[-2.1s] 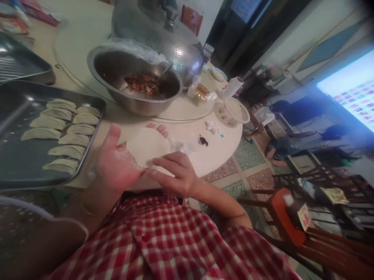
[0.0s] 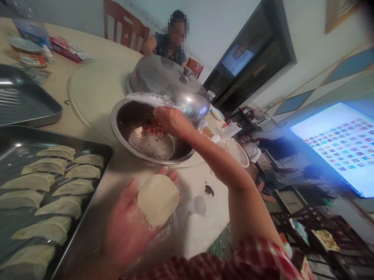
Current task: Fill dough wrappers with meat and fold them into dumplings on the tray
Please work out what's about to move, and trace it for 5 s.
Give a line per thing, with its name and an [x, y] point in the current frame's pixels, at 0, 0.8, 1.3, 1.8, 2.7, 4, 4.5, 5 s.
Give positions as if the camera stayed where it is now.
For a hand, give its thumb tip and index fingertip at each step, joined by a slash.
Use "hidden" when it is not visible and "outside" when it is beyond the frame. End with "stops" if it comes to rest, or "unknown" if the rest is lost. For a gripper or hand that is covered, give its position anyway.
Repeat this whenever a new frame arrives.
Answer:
round dough wrapper: [158, 199] [159, 198] [156, 195] [153, 186] [157, 188] [162, 189] stops
metal spoon: [155, 122] [157, 122] [146, 125] [194, 144] [189, 201] [200, 191] [194, 197] [195, 198]
left hand: [137, 177]/[164, 169] [139, 178]/[165, 171] [135, 175]/[162, 167] [130, 170]/[158, 164] [136, 169]/[161, 166] [143, 170]/[167, 168] stops
right hand: [156, 117]/[157, 124] [158, 113]/[159, 122] [156, 115]/[158, 120] [218, 134]/[211, 141] [214, 222]/[201, 215] [229, 201]/[216, 197] [221, 208]/[207, 204] [224, 210]/[209, 205]

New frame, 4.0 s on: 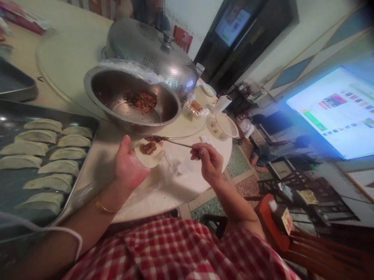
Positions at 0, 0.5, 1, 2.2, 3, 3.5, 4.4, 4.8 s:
metal spoon: [175, 142] [171, 149] [171, 148] [172, 146] [169, 147] [170, 152] [161, 98] [156, 94]
left hand: [128, 137]/[151, 134] [129, 136]/[152, 134] [128, 135]/[151, 133] [120, 135]/[144, 132] [126, 136]/[149, 132] [126, 136]/[149, 133] [130, 138]/[150, 135] [133, 140]/[151, 138]
right hand: [201, 148]/[191, 149] [195, 155]/[185, 156] [196, 155]/[186, 156] [194, 150]/[184, 151] [190, 155]/[180, 154] [192, 161]/[182, 160] [168, 91]/[166, 97] [156, 78]/[160, 87]

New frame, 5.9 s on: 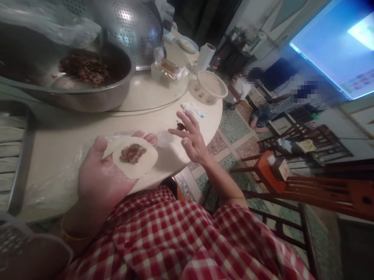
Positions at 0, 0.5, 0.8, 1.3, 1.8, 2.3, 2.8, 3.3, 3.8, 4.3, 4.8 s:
round dough wrapper: [134, 157] [136, 151] [135, 147] [133, 146] [138, 143] [140, 147] [145, 149] [141, 149] [140, 149] [138, 149] [160, 173]
left hand: [105, 136]/[136, 134] [107, 130]/[140, 128] [103, 125]/[139, 124] [96, 126]/[135, 124] [105, 127]/[140, 121] [106, 129]/[142, 124] [111, 130]/[144, 126] [108, 130]/[141, 127] [106, 131]/[138, 128] [102, 132]/[139, 126] [132, 138]/[174, 142]
right hand: [177, 141]/[165, 131] [157, 172]/[149, 149] [154, 172]/[151, 146] [161, 133]/[164, 135] [150, 177]/[148, 151] [137, 197]/[129, 166] [162, 139]/[165, 140] [166, 146]/[166, 136] [166, 142]/[163, 135] [133, 200]/[123, 165] [154, 169]/[140, 159]

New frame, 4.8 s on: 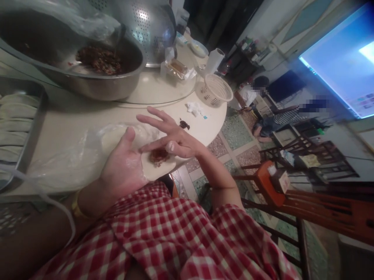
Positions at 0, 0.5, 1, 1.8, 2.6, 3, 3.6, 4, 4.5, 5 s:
round dough wrapper: [158, 163] [157, 161] [155, 158] [156, 158] [152, 158] [150, 156] [145, 150] [148, 152] [145, 154] [148, 152]
left hand: [135, 126]/[175, 135] [134, 127]/[172, 136] [129, 128]/[166, 137] [132, 128]/[168, 134] [127, 125]/[163, 137] [125, 122]/[164, 135] [127, 119]/[160, 129] [149, 135]/[164, 137] [161, 152]/[158, 149] [156, 142]/[160, 135]
right hand: [153, 156]/[140, 148] [176, 149]/[147, 147] [180, 142]/[159, 142] [159, 145]/[146, 144] [176, 140]/[150, 134] [181, 145]/[159, 135] [149, 165]/[145, 168] [153, 164]/[154, 166] [149, 159]/[151, 156] [146, 150]/[154, 139]

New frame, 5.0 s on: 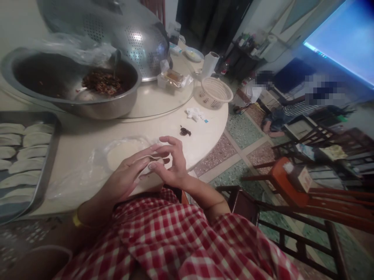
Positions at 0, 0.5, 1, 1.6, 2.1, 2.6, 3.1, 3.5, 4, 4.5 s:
round dough wrapper: [148, 166] [146, 164] [145, 165] [137, 164] [134, 165] [134, 161] [133, 160] [132, 166] stops
left hand: [155, 155]/[160, 146] [150, 156]/[155, 142] [138, 165]/[142, 161] [132, 165]/[134, 167] [130, 164]/[131, 162] [131, 158]/[131, 163] [130, 160]/[131, 162] [123, 164]/[124, 165] [125, 170]/[126, 166] [122, 168]/[127, 171]
right hand: [147, 164]/[153, 152] [144, 163]/[141, 158] [152, 165]/[145, 162] [144, 161]/[136, 158] [141, 167]/[131, 164] [138, 161]/[133, 161] [136, 164]/[132, 151] [144, 165]/[133, 161] [143, 166]/[131, 160] [140, 164]/[129, 159]

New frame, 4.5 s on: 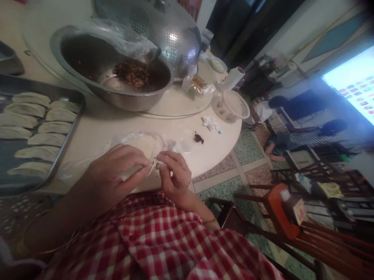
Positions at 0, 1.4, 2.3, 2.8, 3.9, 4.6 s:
round dough wrapper: [153, 165] [150, 161] [151, 160] [152, 161] [151, 160] [148, 157]
left hand: [144, 166]/[148, 169] [144, 158]/[144, 161] [150, 159]/[155, 157] [151, 160]/[152, 159] [144, 157]/[144, 163] [144, 158]/[142, 134]
right hand: [162, 165]/[154, 158] [159, 163]/[151, 156] [158, 162]/[155, 151] [158, 164]/[153, 154] [163, 162]/[156, 151] [161, 154]/[156, 147]

